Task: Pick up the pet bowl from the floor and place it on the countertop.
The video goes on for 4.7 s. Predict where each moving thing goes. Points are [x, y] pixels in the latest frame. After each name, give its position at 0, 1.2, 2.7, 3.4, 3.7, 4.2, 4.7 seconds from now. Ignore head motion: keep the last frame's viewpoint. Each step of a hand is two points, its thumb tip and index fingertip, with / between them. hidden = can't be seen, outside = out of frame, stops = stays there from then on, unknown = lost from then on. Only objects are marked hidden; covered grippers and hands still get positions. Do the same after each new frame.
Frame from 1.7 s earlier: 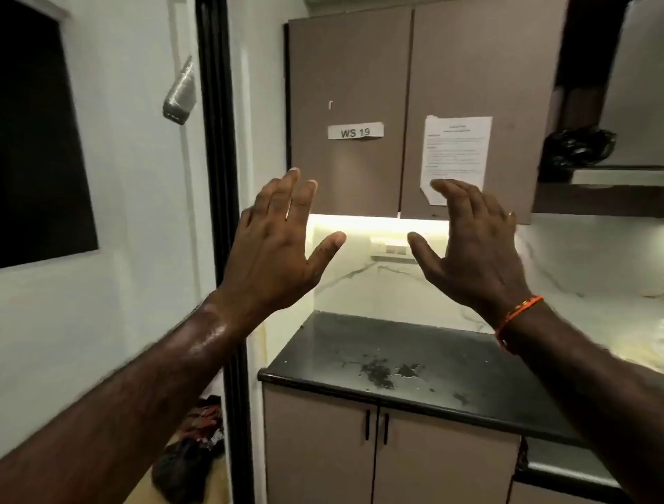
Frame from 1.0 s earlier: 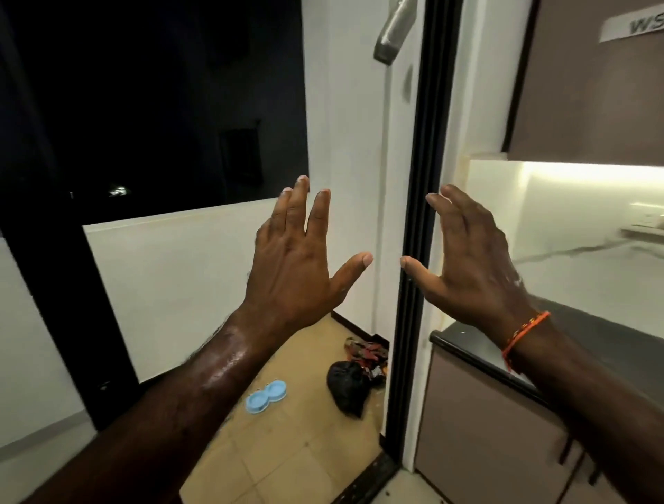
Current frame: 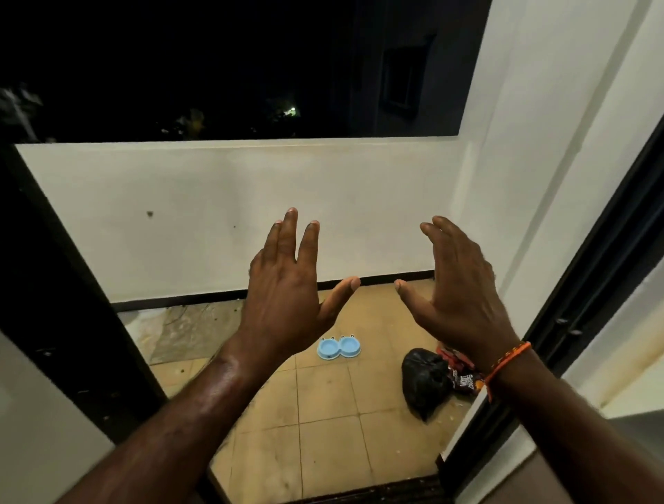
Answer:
light blue double pet bowl: [339, 347] [339, 347] [338, 342] [344, 284] [357, 233] [378, 179] [399, 165]
left hand: [354, 276]/[310, 221] [330, 246]/[311, 233] [329, 352]/[318, 337] [336, 292]/[326, 275] [346, 244]/[335, 220] [368, 195]/[357, 172] [384, 175]/[392, 148]
right hand: [399, 284]/[425, 227] [358, 252]/[367, 231] [348, 353]/[353, 334] [353, 293]/[361, 281] [368, 247]/[379, 231] [388, 199]/[398, 167] [398, 185]/[427, 167]

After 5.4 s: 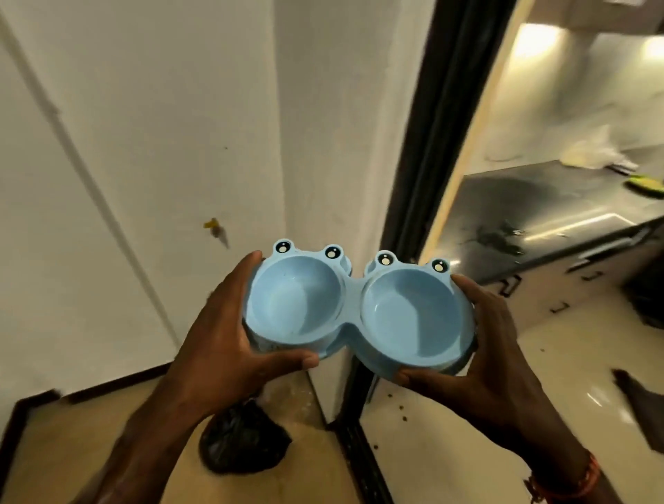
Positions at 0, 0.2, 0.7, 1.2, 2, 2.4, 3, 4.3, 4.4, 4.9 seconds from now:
light blue double pet bowl: [354, 307] [478, 313] [622, 340] [632, 344] outside outside [581, 155] [536, 197] [544, 192] [544, 192]
left hand: [321, 374]/[284, 262] [423, 376]/[407, 259] [517, 380]/[516, 242] [541, 365]/[548, 245] outside/[658, 213] [635, 235]/[617, 177] [557, 181]/[527, 145] [518, 216]/[476, 198] [519, 198]/[480, 181] [570, 91]/[554, 45]
right hand: [402, 390]/[447, 274] [499, 413]/[564, 298] [607, 464]/outside [627, 451]/outside outside outside [575, 193]/[594, 154] [529, 220]/[515, 197] [523, 210]/[517, 184] [556, 95]/[579, 54]

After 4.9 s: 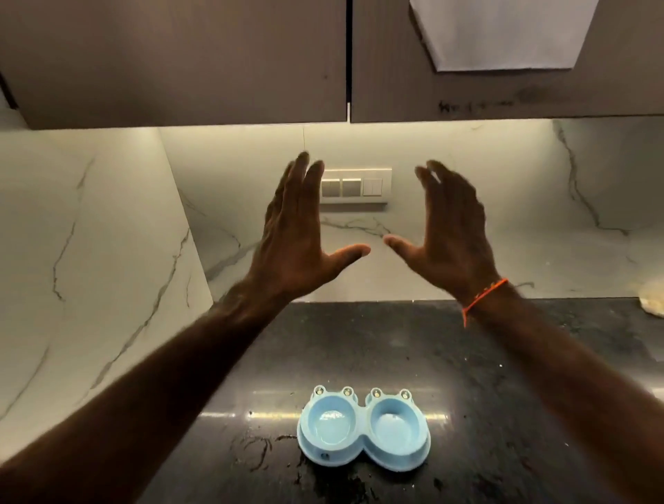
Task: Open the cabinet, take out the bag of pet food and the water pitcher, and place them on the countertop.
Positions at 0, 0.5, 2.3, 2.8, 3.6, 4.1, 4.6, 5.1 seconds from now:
brown cabinet door with paper sheet: [503, 57] outside hidden hidden hidden hidden hidden hidden
brown cabinet door labeled WS 19: [176, 60] [176, 60] [176, 60] [176, 60] [176, 60] [176, 60] outside outside
left hand: [367, 243]/[309, 160] [380, 155]/[373, 39] unknown
right hand: [386, 238]/[426, 167] [407, 142]/[424, 39] unknown

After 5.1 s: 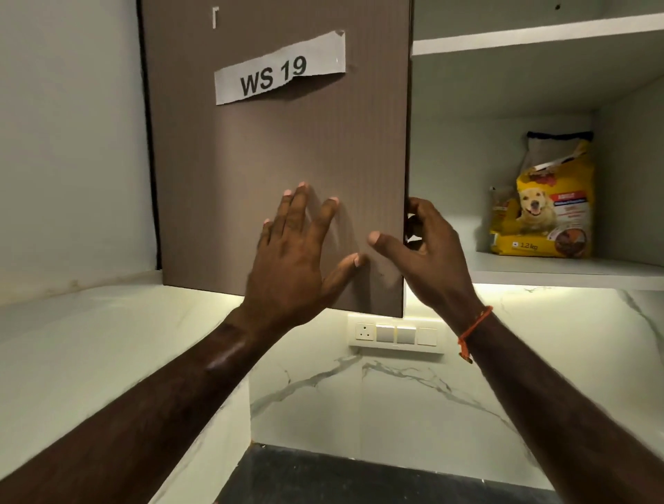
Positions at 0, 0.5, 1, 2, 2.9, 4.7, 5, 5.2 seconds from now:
brown cabinet door labeled WS 19: [280, 135] [123, 101] outside outside stops
left hand: [358, 254]/[331, 195] [119, 168]/[144, 126] outside outside [462, 224]/[394, 156] [539, 245]/[527, 224] [535, 238]/[523, 232] [534, 251]/[534, 234]
right hand: [367, 231]/[391, 200] [163, 227]/[167, 161] outside outside [485, 260]/[510, 202] [596, 193]/[556, 221] [555, 224]/[552, 222] [565, 231]/[557, 228]

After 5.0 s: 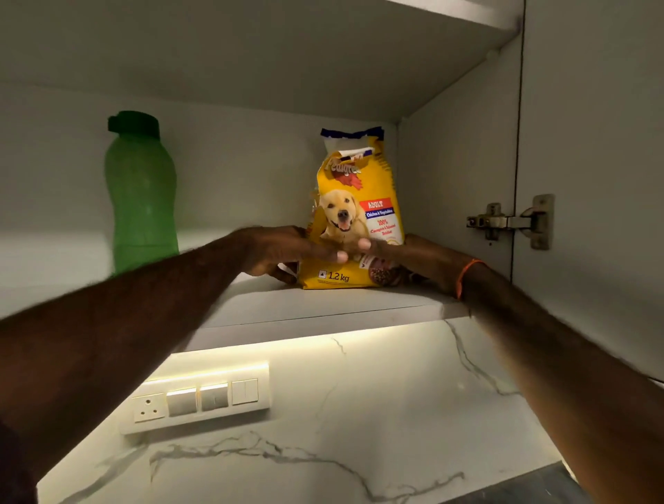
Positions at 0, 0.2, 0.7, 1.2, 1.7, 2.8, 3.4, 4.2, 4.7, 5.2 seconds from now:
yellow dog food bag: [355, 213] [356, 212] [356, 204] [406, 329] outside outside outside stops
green plastic water bottle: [141, 195] [141, 195] [141, 195] [141, 195] [141, 195] [141, 195] [141, 195] [144, 204] [157, 200] [69, 179]
left hand: [344, 260]/[337, 250] [340, 279]/[343, 254] [321, 321]/[321, 256] outside/[330, 408] outside outside [190, 477]/[146, 349] [60, 326]/[2, 191] [60, 324]/outside [31, 295]/outside
right hand: [362, 241]/[363, 238] [369, 252]/[366, 245] [363, 278]/[367, 241] outside/[443, 400] outside outside [206, 477]/[298, 318] [78, 243]/[166, 179] [98, 233]/[185, 194] outside/[87, 186]

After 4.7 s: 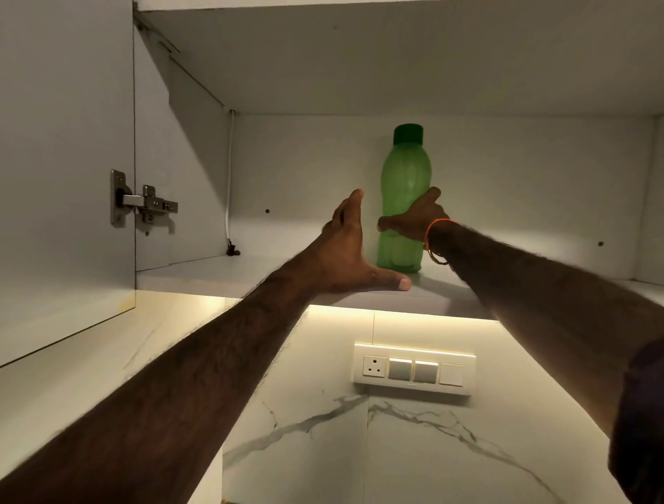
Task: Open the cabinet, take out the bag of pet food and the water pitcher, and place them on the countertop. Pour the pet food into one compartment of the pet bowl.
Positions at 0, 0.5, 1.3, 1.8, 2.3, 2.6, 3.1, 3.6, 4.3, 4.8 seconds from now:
green plastic water bottle: [405, 200] [411, 182] [379, 450] outside outside outside stops
left hand: [408, 285]/[358, 190] [423, 261]/[373, 191] outside/[323, 460] outside outside outside outside outside outside outside
right hand: [378, 224]/[433, 195] [375, 211]/[418, 188] outside/[368, 500] outside outside outside outside outside outside outside

